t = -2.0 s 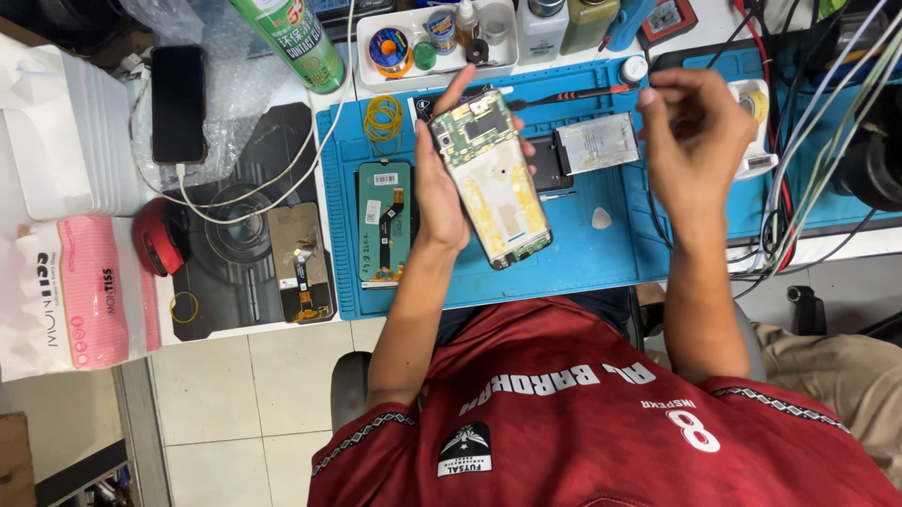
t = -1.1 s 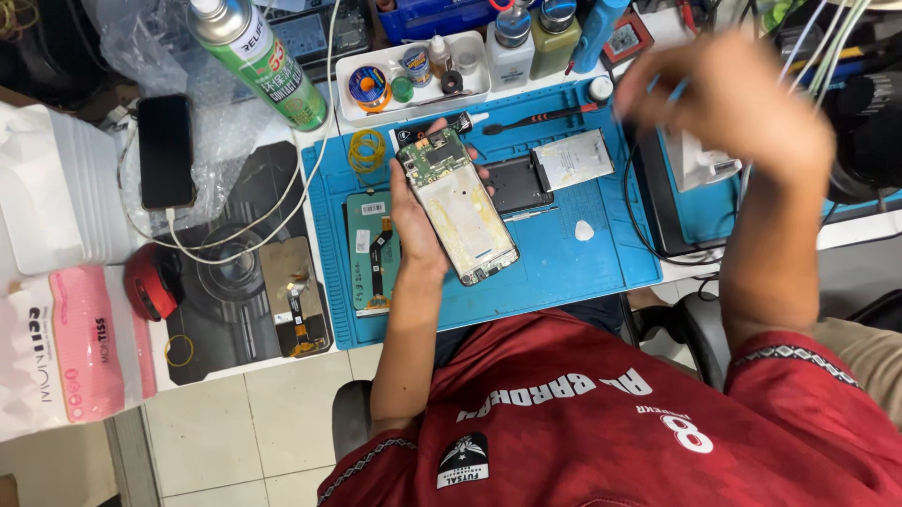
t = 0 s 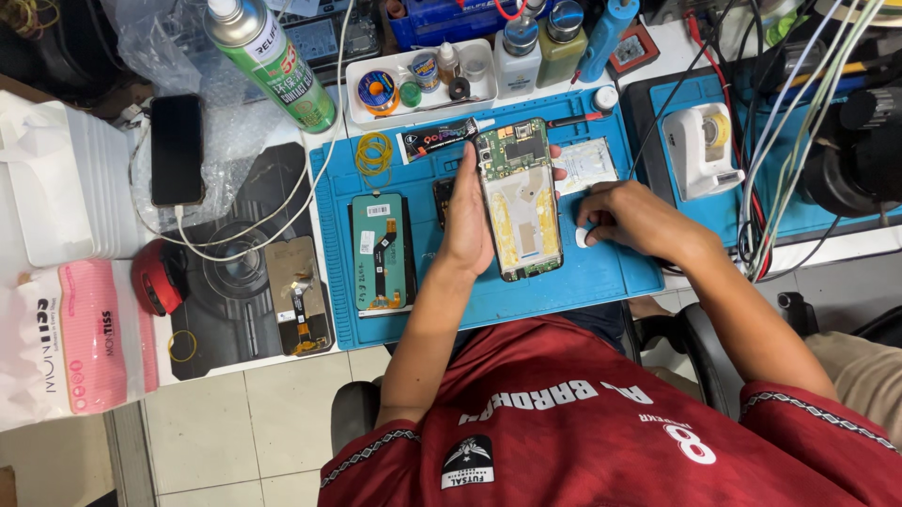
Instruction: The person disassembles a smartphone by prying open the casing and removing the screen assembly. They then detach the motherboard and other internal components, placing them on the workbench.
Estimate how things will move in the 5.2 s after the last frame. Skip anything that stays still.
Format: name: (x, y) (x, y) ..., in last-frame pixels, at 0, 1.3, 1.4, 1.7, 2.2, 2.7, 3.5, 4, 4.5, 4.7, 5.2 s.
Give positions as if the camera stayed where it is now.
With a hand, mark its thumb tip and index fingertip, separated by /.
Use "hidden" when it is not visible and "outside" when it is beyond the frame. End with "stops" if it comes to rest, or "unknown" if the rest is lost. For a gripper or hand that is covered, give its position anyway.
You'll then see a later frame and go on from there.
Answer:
white plastic pry pick: (582, 237) (574, 234) (575, 234) (573, 234) (581, 234) (547, 188) (529, 180) (531, 183) (543, 169) (538, 173) (532, 188)
left hand: (464, 143)/(537, 134) (465, 149)/(538, 142) (466, 149)/(537, 141) (465, 148)/(535, 138) (466, 148)/(539, 139) (473, 151)/(535, 130) (479, 157)/(529, 124) (469, 156)/(519, 117) (465, 156)/(524, 121) stops
right hand: (593, 246)/(584, 223) (588, 242)/(573, 227) (588, 241)/(577, 229) (586, 242)/(566, 226) (585, 240)/(586, 226) (572, 192)/(565, 182) (547, 195)/(544, 184) (542, 187)/(549, 179) (551, 179)/(560, 161) (544, 177)/(549, 173) (544, 187)/(550, 182)

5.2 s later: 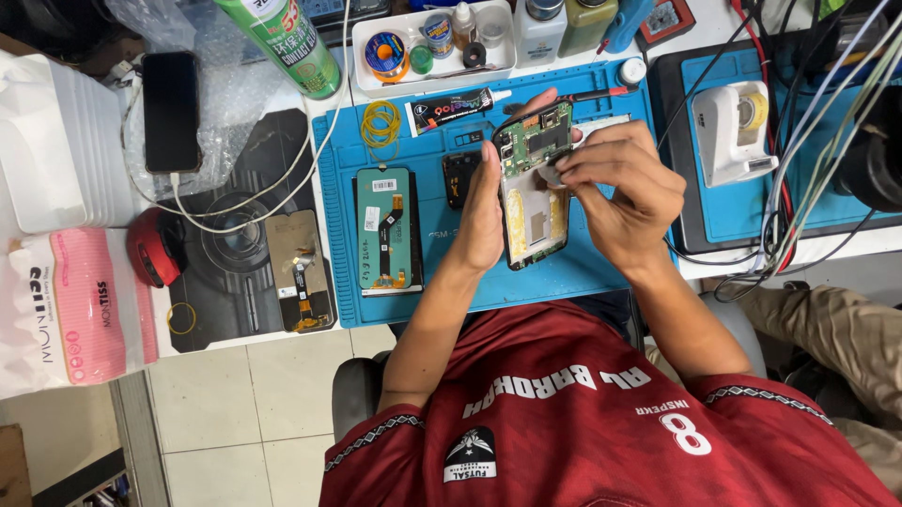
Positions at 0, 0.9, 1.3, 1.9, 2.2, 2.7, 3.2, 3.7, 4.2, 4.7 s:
opened smartphone frame: (533, 189) (530, 189) (526, 190) (532, 198) (537, 200) (539, 201) (546, 198) (542, 202) (542, 220) (542, 217)
green phone motherboard: (534, 141) (529, 143) (521, 140) (524, 155) (531, 160) (538, 173) (547, 175) (540, 170) stops
white plastic pry pick: (550, 175) (549, 171) (540, 173) (585, 168) (586, 162) (589, 155) (589, 153) (595, 153) (613, 144) (616, 145)
left hand: (478, 141)/(544, 105) (479, 148)/(540, 108) (464, 146)/(530, 105) (458, 158)/(541, 117) (462, 171)/(544, 126) (479, 194)/(544, 138) (497, 209)/(559, 145) (479, 188)/(550, 137) (469, 173)/(557, 134) (465, 172)/(555, 130)
right hand: (562, 174)/(570, 169) (561, 175)/(566, 172) (541, 184)/(554, 182) (587, 173)/(612, 183) (587, 164)/(612, 172) (581, 158)/(605, 165) (582, 156)/(603, 168) (590, 155)/(612, 164) (612, 148)/(630, 147) (616, 151)/(628, 140)

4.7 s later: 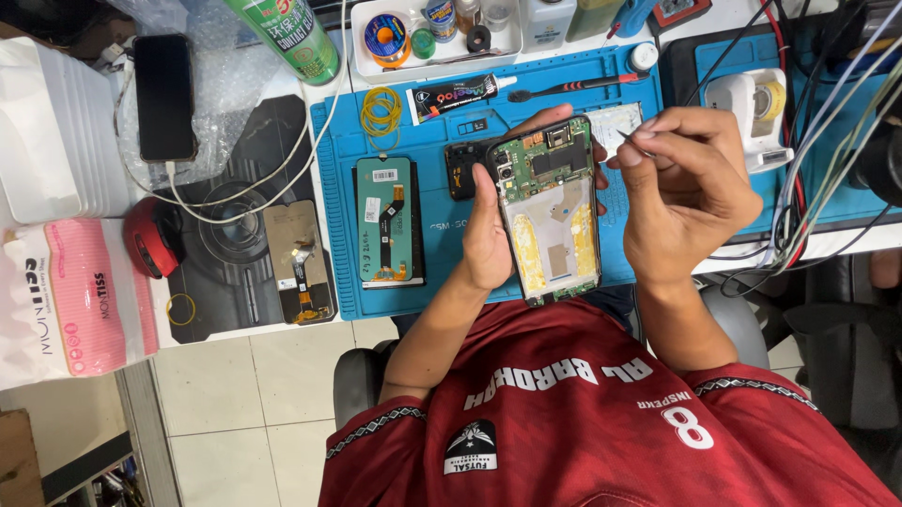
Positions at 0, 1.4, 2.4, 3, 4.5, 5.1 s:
opened smartphone frame: (547, 213) (543, 200) (532, 197) stops
green phone motherboard: (541, 159) (536, 158) (521, 146) (518, 145) (523, 152) (532, 152)
white plastic pry pick: (627, 137) (589, 162) (564, 174) (556, 176) (557, 185) (583, 156)
left hand: (467, 166)/(562, 120) (467, 181)/(548, 121) (448, 161)/(532, 108) (447, 162)/(531, 113) (462, 160)/(526, 123) (457, 157)/(520, 116)
right hand: (626, 143)/(640, 132) (594, 170)/(611, 164) (575, 185)/(599, 168) (558, 195)/(567, 189) (563, 186)/(577, 178) (575, 165)/(597, 149)

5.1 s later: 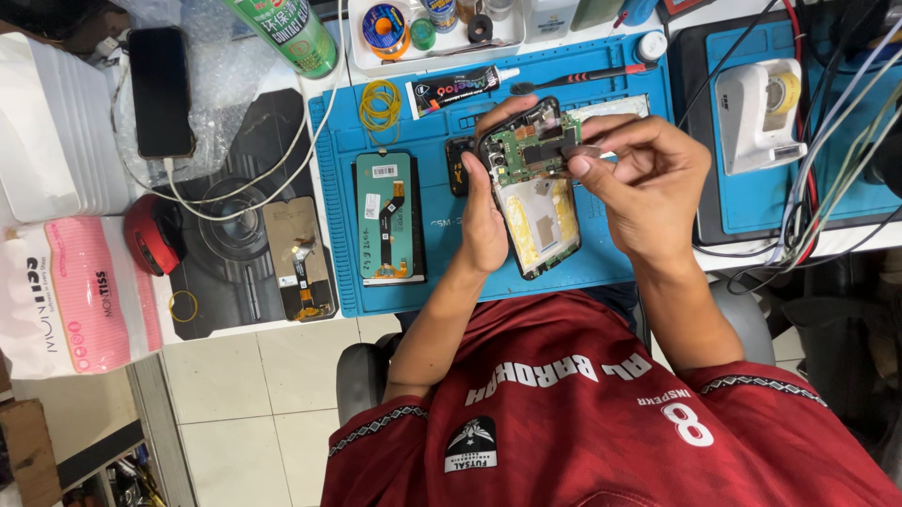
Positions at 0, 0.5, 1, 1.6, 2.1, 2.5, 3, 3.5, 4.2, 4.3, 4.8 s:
opened smartphone frame: (531, 196) (536, 221) (533, 245) stops
green phone motherboard: (536, 149) (621, 117) (583, 139) (551, 174) (526, 179) (521, 175) (525, 180) (527, 185) stops
white plastic pry pick: (588, 154) (670, 117) (609, 156) (563, 225) (546, 235) hidden hidden hidden hidden hidden hidden
left hand: (458, 154)/(524, 112) (511, 240)/(489, 164) (511, 284)/(475, 210) (515, 245)/(500, 183) (493, 182)/(537, 152) (497, 175)/(519, 134) (504, 183)/(530, 139) (519, 198)/(537, 151) (526, 205)/(536, 157) stops
right hand: (580, 162)/(603, 146) (663, 125)/(691, 118) (602, 170)/(624, 173) (561, 222)/(573, 226) (544, 242)/(558, 238) (559, 171)/(555, 157) (551, 190)/(549, 175) (539, 214)/(537, 196) stops

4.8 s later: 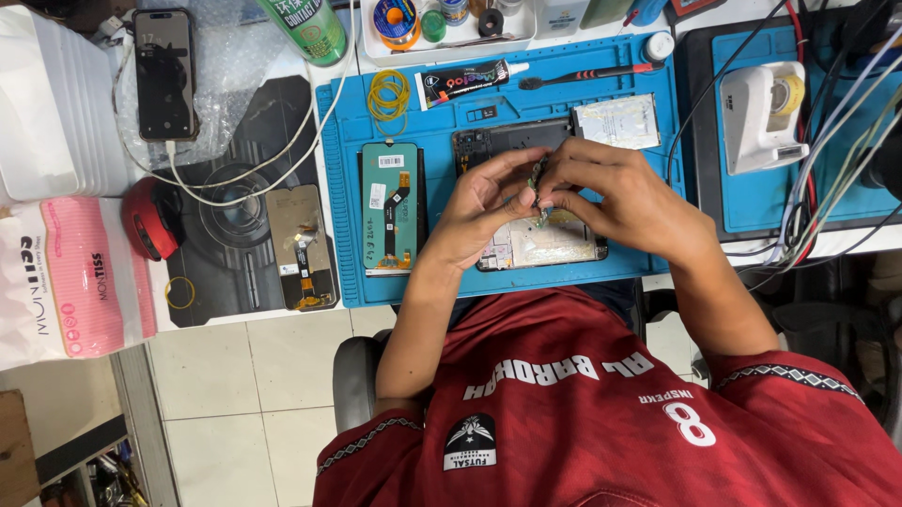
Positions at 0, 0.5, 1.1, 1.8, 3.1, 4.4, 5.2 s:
green phone motherboard: (538, 182) (539, 183) (536, 173) (526, 170) (531, 176) (567, 174) (567, 204)
left hand: (536, 198)/(547, 154) (536, 198)/(545, 154) (535, 184)/(532, 139) (522, 180)/(527, 138) (528, 186)/(531, 146) (541, 182)/(544, 173) (550, 198)/(558, 192)
right hand: (550, 205)/(544, 192) (551, 205)/(548, 192) (550, 201)/(546, 185) (540, 193)/(537, 176) (543, 198)/(540, 168) (568, 184)/(563, 169) (589, 202)/(575, 187)

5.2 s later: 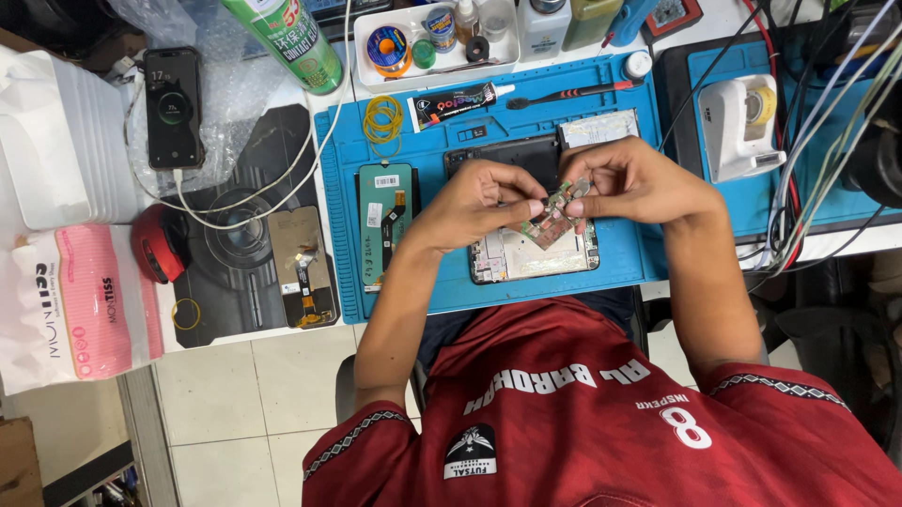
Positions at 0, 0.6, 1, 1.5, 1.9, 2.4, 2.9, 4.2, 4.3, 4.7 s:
green phone motherboard: (555, 214) (565, 227) (570, 229) (568, 226) (560, 228) (553, 237) (562, 246) (554, 214) (552, 213) (542, 182)
left hand: (538, 209)/(546, 203) (547, 220)/(554, 210) (550, 215)/(554, 204) (550, 215)/(554, 198) (544, 215)/(549, 207) (540, 229)/(544, 218) (542, 236)/(545, 225) (486, 176)/(477, 160) (485, 170)/(479, 154) (499, 207)/(505, 148)
right hand: (576, 212)/(562, 198) (581, 223)/(568, 211) (582, 222)/(567, 211) (579, 217)/(567, 206) (573, 225)/(561, 213) (570, 231)/(554, 218) (576, 236)/(558, 223) (571, 213)/(561, 202) (571, 212)/(561, 199) (556, 180)/(553, 164)

